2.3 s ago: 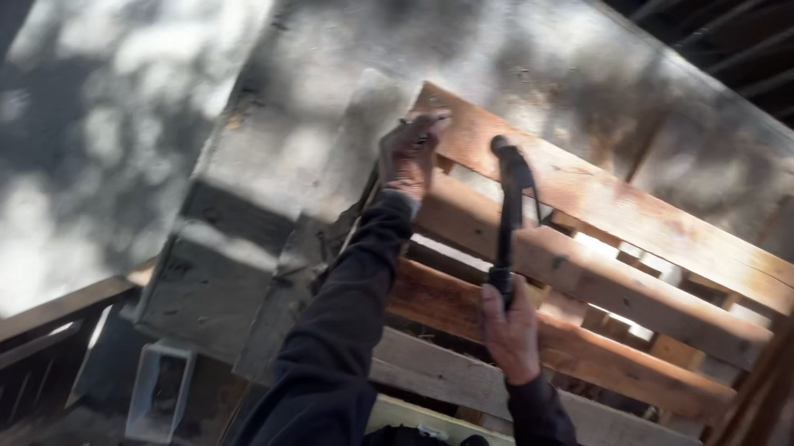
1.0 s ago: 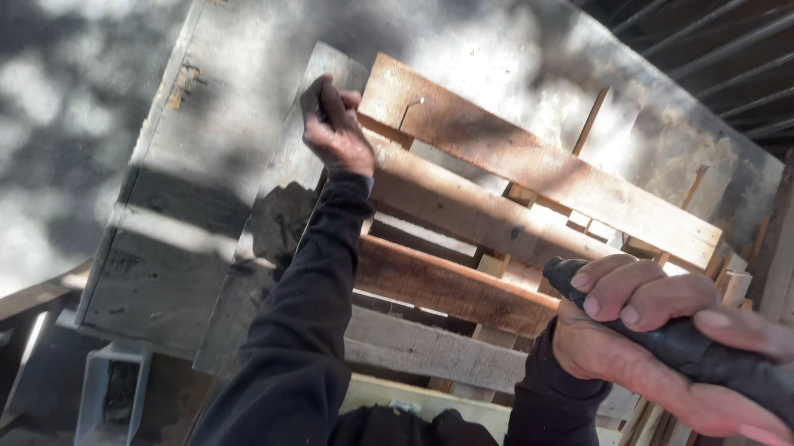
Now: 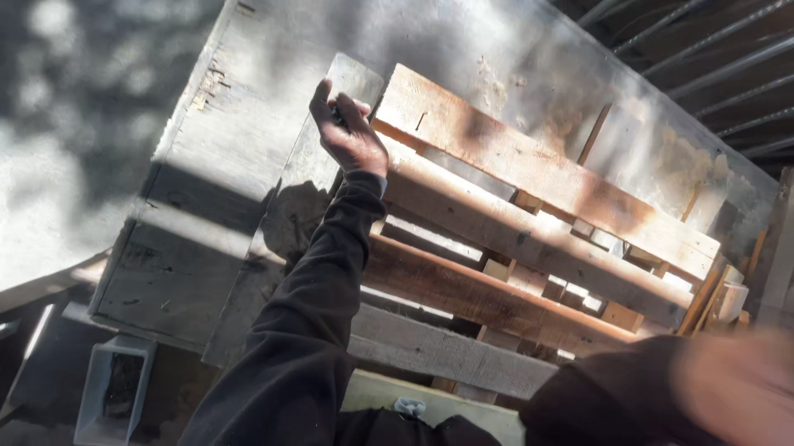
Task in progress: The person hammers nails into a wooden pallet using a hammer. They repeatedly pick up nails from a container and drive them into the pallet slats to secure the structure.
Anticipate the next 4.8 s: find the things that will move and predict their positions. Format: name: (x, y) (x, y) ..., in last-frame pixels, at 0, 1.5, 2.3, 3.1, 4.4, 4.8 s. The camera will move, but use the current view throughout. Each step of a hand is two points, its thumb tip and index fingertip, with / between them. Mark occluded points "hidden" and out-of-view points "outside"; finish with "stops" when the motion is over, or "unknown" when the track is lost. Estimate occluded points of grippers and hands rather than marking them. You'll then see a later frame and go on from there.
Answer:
claw hammer with black handle: hidden (511, 246) (440, 242) (439, 282) (423, 265) (460, 240)
bunch of metal nails: (339, 115) (319, 126) (369, 152) (349, 139) (332, 142) hidden
left hand: (342, 91)/(327, 75) (339, 116)/(341, 124) (378, 146)/(373, 134) (373, 131)/(371, 128) (358, 129)/(356, 120) (341, 123)/(342, 142)
right hand: outside/(787, 357) (476, 297)/(465, 282) (442, 292)/(438, 287) (443, 317)/(428, 325) (418, 306)/(419, 313) (459, 283)/(444, 291)

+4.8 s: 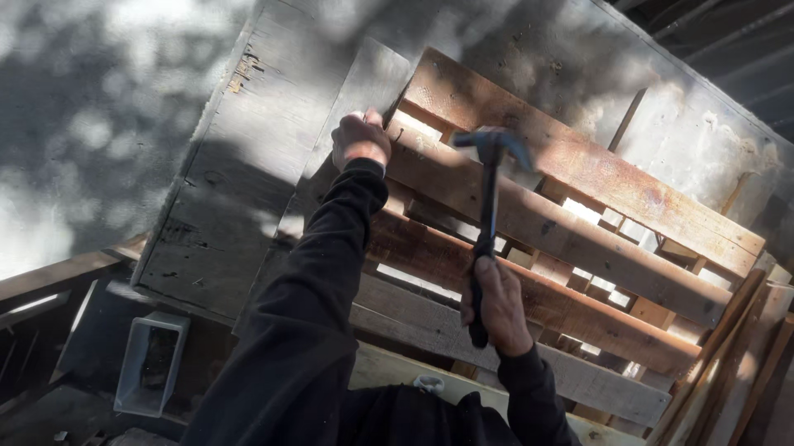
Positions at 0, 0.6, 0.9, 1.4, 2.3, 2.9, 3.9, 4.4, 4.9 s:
claw hammer with black handle: (486, 223) (475, 212) (609, 235) (695, 319) hidden (523, 199) (448, 267) (458, 263) (458, 267)
bunch of metal nails: hidden hidden hidden hidden hidden (352, 139) (361, 172) (324, 171) (345, 167)
left hand: (371, 108)/(371, 128) (371, 116)/(368, 131) (365, 108)/(362, 125) (362, 107)/(359, 120) (362, 105)/(357, 122) (340, 110)/(359, 115) (369, 176)/(373, 166) (339, 173)/(341, 169) (376, 161)/(374, 159)
right hand: (485, 265)/(470, 274) (475, 240)/(461, 261) (530, 274)/(509, 249) (592, 311)/(563, 255) outside (475, 257)/(473, 244) (440, 308)/(436, 307) (445, 305)/(441, 310) (445, 307)/(443, 313)

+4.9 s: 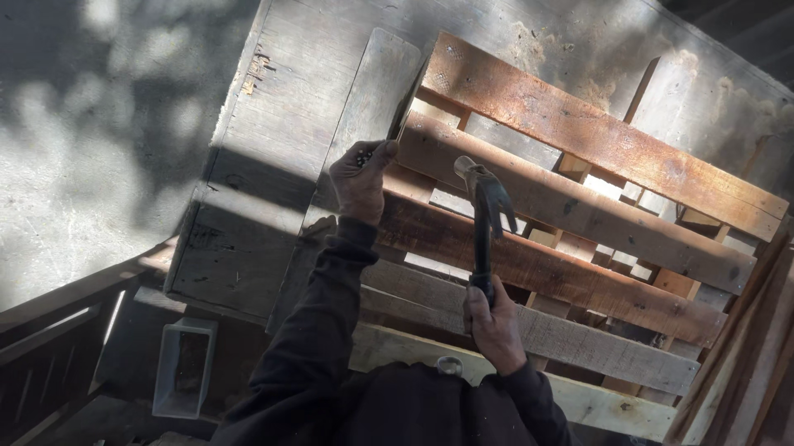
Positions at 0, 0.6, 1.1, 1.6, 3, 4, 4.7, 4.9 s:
claw hammer with black handle: (483, 248) (465, 222) (477, 212) (495, 204) (767, 336) (458, 293) stops
bunch of metal nails: (363, 157) (395, 164) (356, 146) hidden hidden (354, 242) (368, 198) (371, 203)
left hand: (394, 149)/(392, 147) (418, 149)/(418, 140) (360, 141)/(353, 143) (354, 144)/(342, 148) (352, 146)/(351, 150) (353, 209)/(361, 201) (386, 192)/(381, 186) (390, 192)/(383, 185)
right hand: (475, 288)/(471, 295) (470, 267)/(470, 274) (480, 249)/(477, 257) (504, 233)/(491, 254) (536, 280)/(535, 254) (453, 335)/(453, 324) (458, 332)/(453, 333) (456, 325)/(454, 321)

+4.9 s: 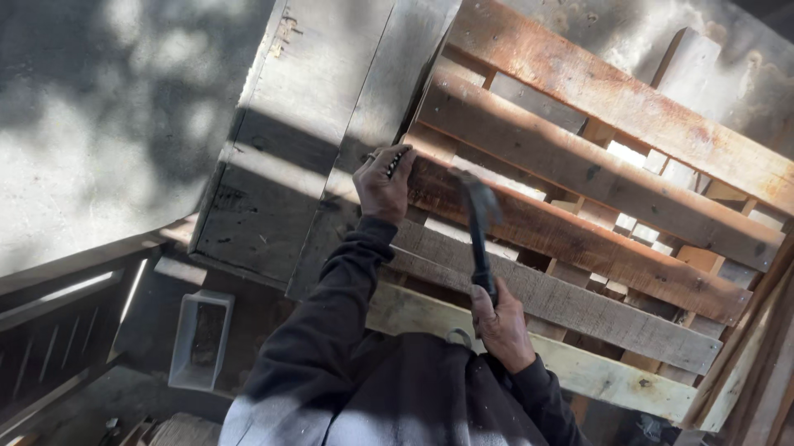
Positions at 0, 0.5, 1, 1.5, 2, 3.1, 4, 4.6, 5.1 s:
claw hammer with black handle: (479, 250) (471, 222) (476, 269) (447, 281) (448, 274) (486, 249) (793, 274) (571, 228) (473, 208)
bunch of metal nails: (393, 164) (402, 167) (363, 142) hidden hidden (347, 132) hidden hidden hidden
left hand: (413, 152)/(406, 145) (418, 157)/(417, 149) (368, 119)/(378, 132) (334, 142)/(342, 148) (322, 142)/(327, 141) (349, 114)/(351, 119) (328, 120)/(331, 123) (329, 123)/(335, 133) (329, 123)/(331, 127)
right hand: (477, 288)/(473, 286) (472, 268)/(470, 272) (475, 305)/(475, 314) (458, 324)/(460, 332) (465, 322)/(463, 325) (496, 290)/(502, 293) (711, 249)/(635, 233) (545, 233)/(526, 235) (478, 247)/(482, 256)

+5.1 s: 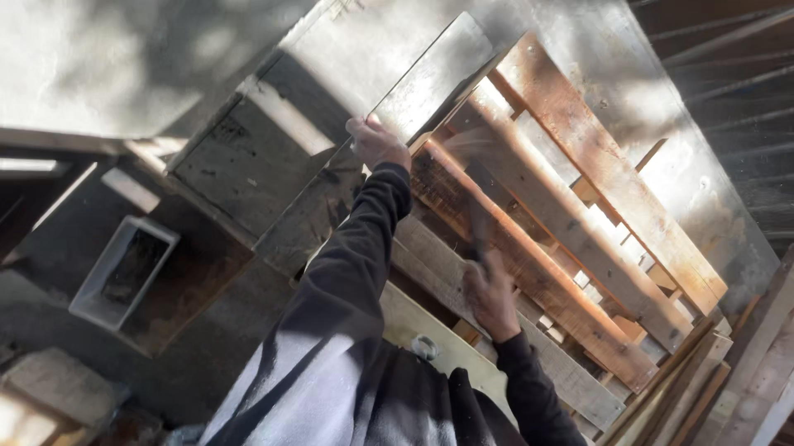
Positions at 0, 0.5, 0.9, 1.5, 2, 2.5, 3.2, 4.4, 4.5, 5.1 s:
claw hammer with black handle: (478, 229) (463, 269) (460, 273) (443, 265) (469, 251) (474, 234) hidden (426, 317) (422, 312) (426, 309)
bunch of metal nails: hidden (386, 162) (394, 178) (398, 185) (350, 170) (343, 167) (346, 164) (357, 218) (367, 217) (375, 215)
left hand: (365, 110)/(364, 114) (398, 136)/(392, 151) (414, 182)/(413, 170) (415, 187)/(417, 174) (357, 159)/(354, 169) (349, 155)/(347, 164) (354, 149)/(349, 163) (375, 219)/(365, 220) (381, 215)/(371, 216) (390, 213)/(386, 207)
right hand: (473, 263)/(470, 273) (455, 298)/(452, 298) (441, 307)/(442, 306) (437, 307)/(434, 309) (474, 289)/(466, 293) (477, 274)/(473, 279) (732, 380)/(704, 334) (416, 355)/(422, 354) (413, 349)/(416, 352) (416, 349)/(412, 353)

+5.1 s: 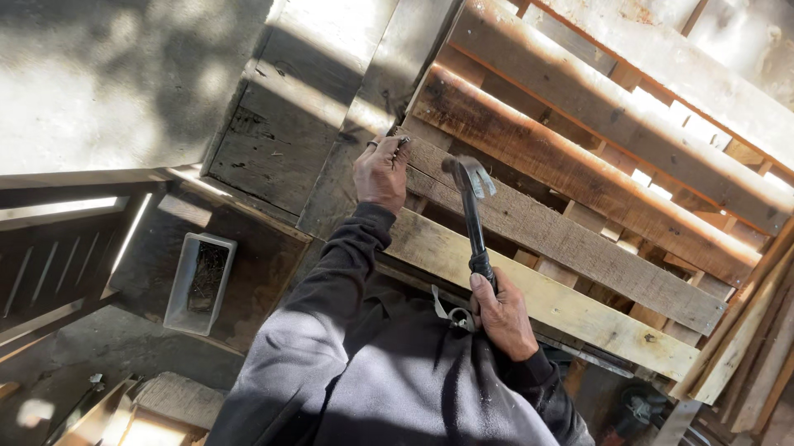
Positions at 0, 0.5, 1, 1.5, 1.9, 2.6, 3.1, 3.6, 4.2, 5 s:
claw hammer with black handle: (475, 235) (466, 212) (480, 233) (483, 250) (541, 180) (688, 185) (764, 260) (768, 223) (694, 237) (470, 249)
bunch of metal nails: (397, 149) (404, 153) (391, 154) (380, 156) (370, 157) (360, 148) (364, 147) (366, 146) (345, 144) (353, 203)
left hand: (411, 142)/(405, 138) (412, 147)/(408, 138) (373, 145)/(370, 145) (378, 175)/(377, 163) (388, 153)/(383, 136) (385, 144)/(370, 151) (387, 143)/(375, 153) (387, 139)/(375, 153) (348, 134)/(351, 131) (366, 178)/(371, 183)
right hand: (475, 276)/(472, 284) (464, 256)/(464, 263) (475, 283)/(468, 275) (488, 299)/(482, 305) (548, 211)/(526, 232) (547, 244)/(530, 225) (723, 295)/(648, 215) (792, 262)/(767, 201) (566, 258)/(546, 214) (457, 286)/(453, 294)

